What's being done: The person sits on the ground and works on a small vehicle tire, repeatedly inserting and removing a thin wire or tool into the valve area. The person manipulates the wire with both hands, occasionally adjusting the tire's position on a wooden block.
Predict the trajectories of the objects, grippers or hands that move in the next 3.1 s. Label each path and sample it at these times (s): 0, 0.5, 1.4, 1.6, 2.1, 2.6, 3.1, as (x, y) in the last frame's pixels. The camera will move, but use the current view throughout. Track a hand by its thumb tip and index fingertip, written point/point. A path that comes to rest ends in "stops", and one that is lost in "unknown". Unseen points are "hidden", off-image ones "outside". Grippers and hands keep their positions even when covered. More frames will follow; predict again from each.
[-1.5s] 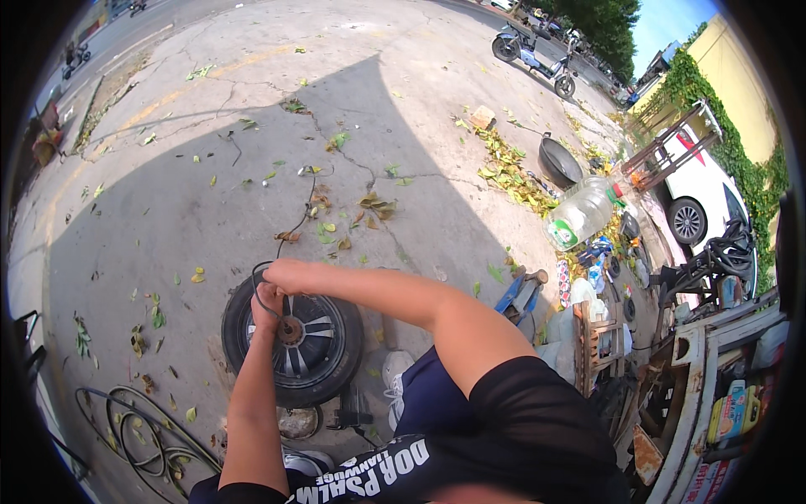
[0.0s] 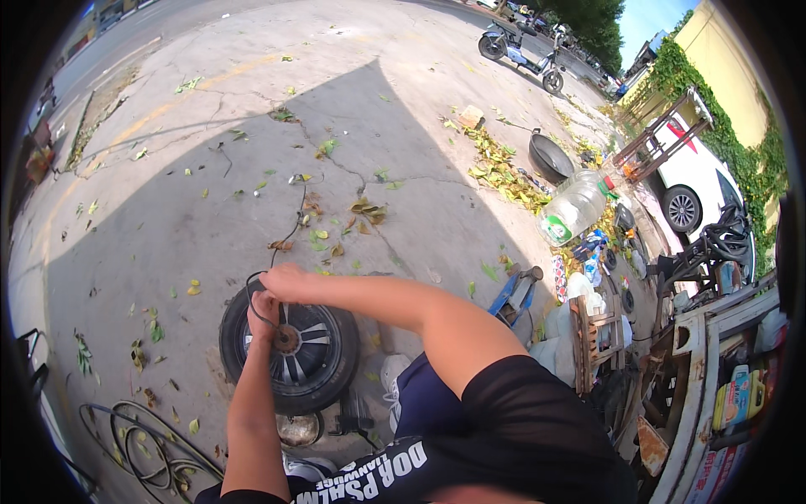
right hand: (269, 294)/(276, 289) (273, 296)/(278, 291) (270, 288)/(276, 277) (277, 291)/(281, 280) (277, 290)/(284, 283) (280, 289)/(288, 286) (280, 283)/(291, 280)

